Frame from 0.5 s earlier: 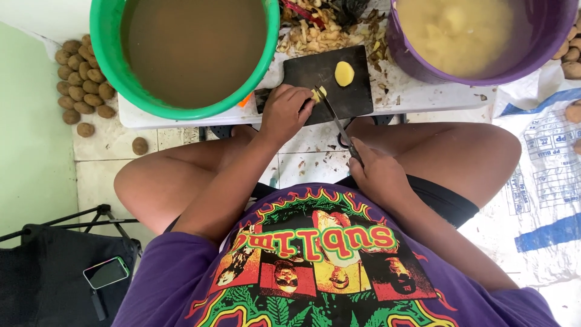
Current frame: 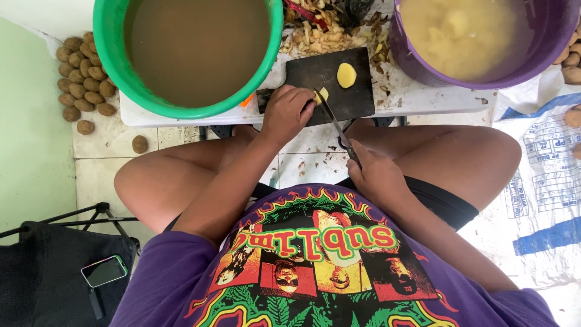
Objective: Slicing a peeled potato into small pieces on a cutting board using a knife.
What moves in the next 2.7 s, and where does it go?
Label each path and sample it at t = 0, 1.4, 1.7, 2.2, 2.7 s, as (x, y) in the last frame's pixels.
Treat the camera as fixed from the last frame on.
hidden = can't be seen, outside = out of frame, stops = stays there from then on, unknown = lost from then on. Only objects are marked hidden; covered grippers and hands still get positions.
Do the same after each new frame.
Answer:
kitchen knife with dark handle: (340, 131) (343, 139) (343, 142) (344, 132) (341, 131)

